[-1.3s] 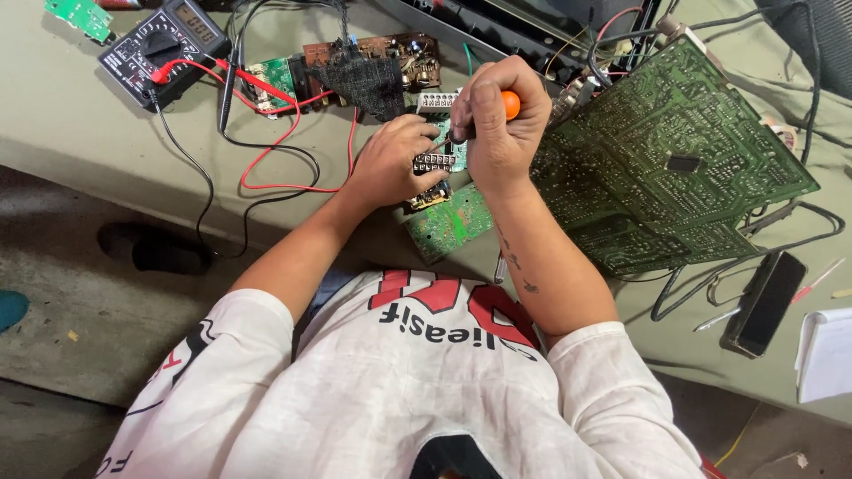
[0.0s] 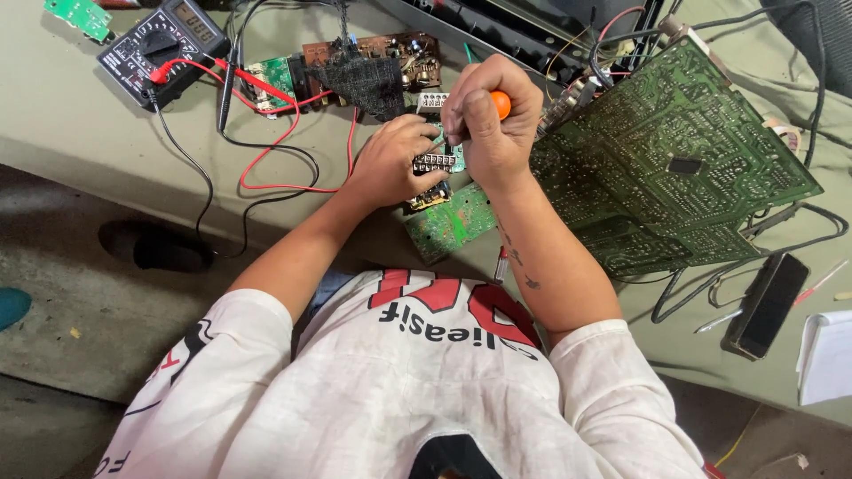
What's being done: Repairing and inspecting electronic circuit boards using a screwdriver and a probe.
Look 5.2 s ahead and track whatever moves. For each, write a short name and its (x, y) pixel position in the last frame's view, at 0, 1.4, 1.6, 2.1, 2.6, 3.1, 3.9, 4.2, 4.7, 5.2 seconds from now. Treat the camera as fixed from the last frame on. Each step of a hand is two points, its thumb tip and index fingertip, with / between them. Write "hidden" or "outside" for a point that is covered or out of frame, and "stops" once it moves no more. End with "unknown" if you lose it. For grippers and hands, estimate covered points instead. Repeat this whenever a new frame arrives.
orange and black screwdriver: (474, 120) (453, 116) (464, 100) (461, 103) (432, 117) (454, 117) (480, 147) (543, 211) (517, 185) (502, 218)
left hand: (446, 177)/(437, 152) (446, 177)/(433, 157) (447, 178)/(433, 160) (446, 177)/(435, 157) (445, 177)/(434, 159) (445, 178)/(434, 158) (445, 176)/(438, 158) (446, 175)/(438, 157) (443, 174)/(437, 154) (420, 137)/(409, 114)
right hand: (470, 92)/(456, 113) (433, 76)/(443, 106) (465, 41)/(457, 63) (466, 46)/(455, 67) (432, 63)/(401, 94) (471, 66)/(431, 96) (504, 135)/(476, 137) (624, 250)/(584, 212) (519, 226)/(529, 208) (520, 229)/(521, 219)

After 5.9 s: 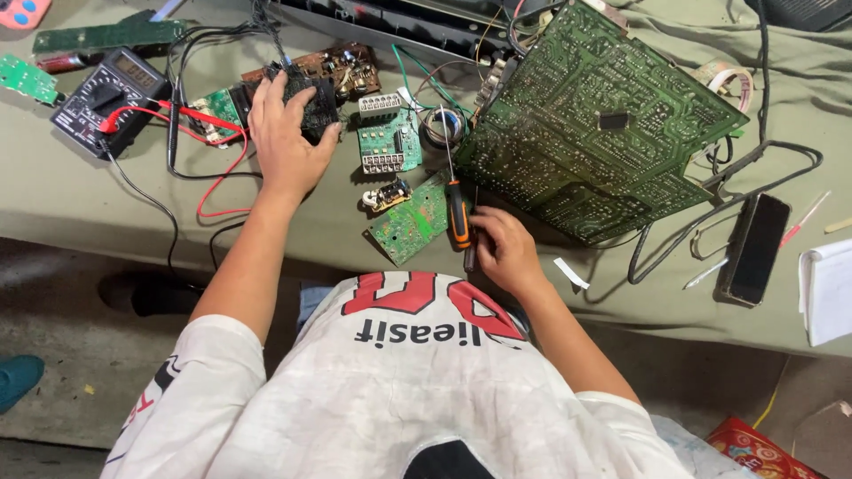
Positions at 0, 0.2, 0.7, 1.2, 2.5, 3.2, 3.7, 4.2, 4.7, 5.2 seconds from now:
thin probe screwdriver with clear and red handle: (471, 237) (465, 238) (516, 248) (540, 220) (529, 204) stops
left hand: (335, 124)/(314, 92) (336, 125)/(314, 93) (337, 126)/(314, 94) (412, 149)/(398, 105) (480, 177)/(466, 121) stops
right hand: (484, 236)/(472, 219) (466, 276)/(455, 252) (511, 245)/(515, 236) (546, 220)/(540, 216) (539, 208)/(533, 199) (542, 208)/(532, 201) (540, 205)/(531, 197) (545, 208)/(535, 198) (539, 208)/(529, 204) (531, 207)/(525, 204)

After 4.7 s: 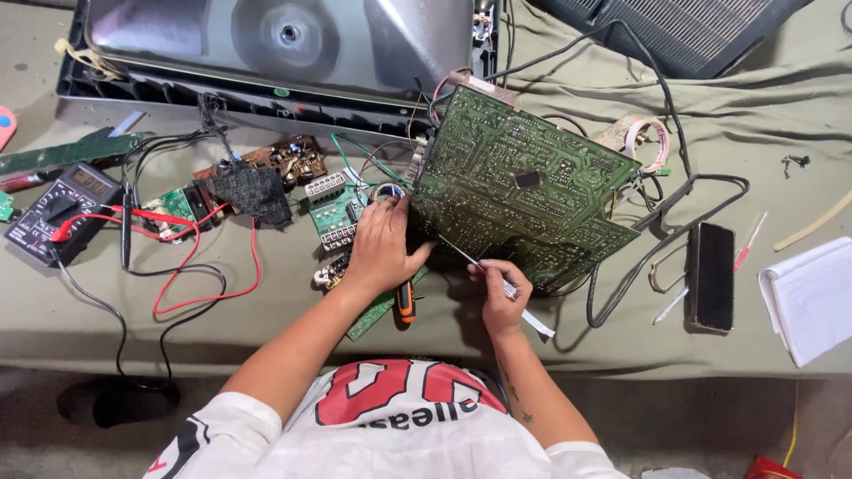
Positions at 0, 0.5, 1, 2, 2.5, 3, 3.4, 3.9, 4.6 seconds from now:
right hand: (489, 266)/(480, 263) (480, 267)/(475, 264) (478, 272)/(472, 269) (476, 272)/(470, 269) (477, 273)/(470, 269) (483, 278)/(467, 268) stops

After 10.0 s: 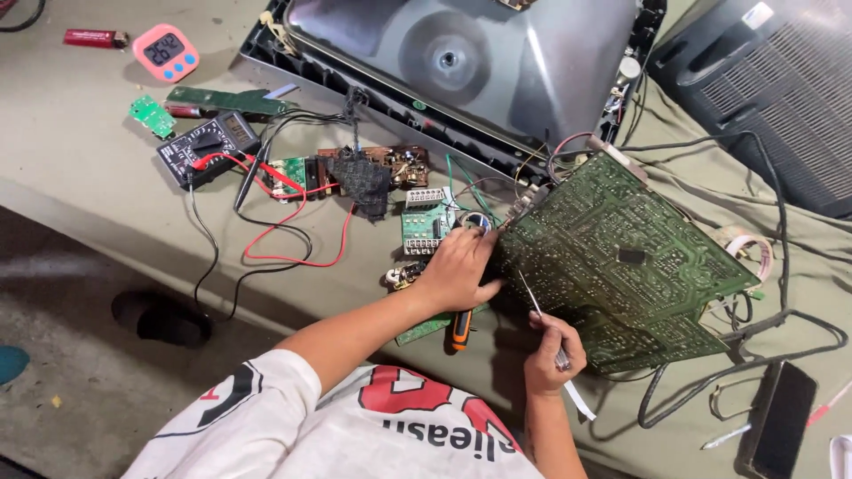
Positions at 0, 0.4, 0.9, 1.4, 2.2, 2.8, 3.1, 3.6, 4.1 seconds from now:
thin probe screwdriver with clear and red handle: (543, 321) (546, 319) (530, 324) (539, 307) (535, 300) (540, 302) (538, 299) (529, 305) (530, 306)
right hand: (554, 326)/(542, 321) (554, 325)/(545, 320) (524, 340)/(518, 325) (529, 326)/(532, 307) (532, 315)/(542, 295) (537, 319)/(546, 296) (534, 317)/(543, 295) (533, 309)/(524, 302) (531, 307)/(526, 300)

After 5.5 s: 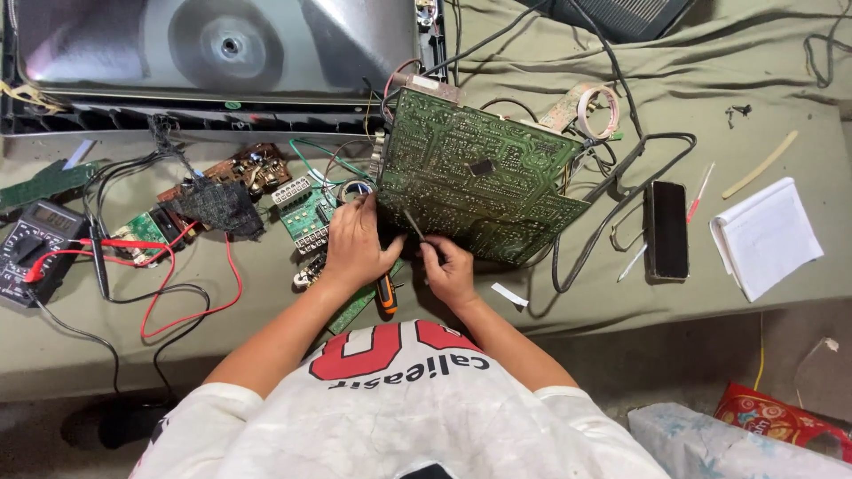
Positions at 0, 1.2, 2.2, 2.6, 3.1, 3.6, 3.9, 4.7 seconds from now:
thin probe screwdriver with clear and red handle: (425, 242) (428, 242) (429, 234) (444, 221) (446, 212) stops
right hand: (425, 246)/(423, 241) (428, 241)/(424, 242) (429, 236)/(421, 232) (444, 230)/(441, 208) (447, 223)/(442, 201) stops

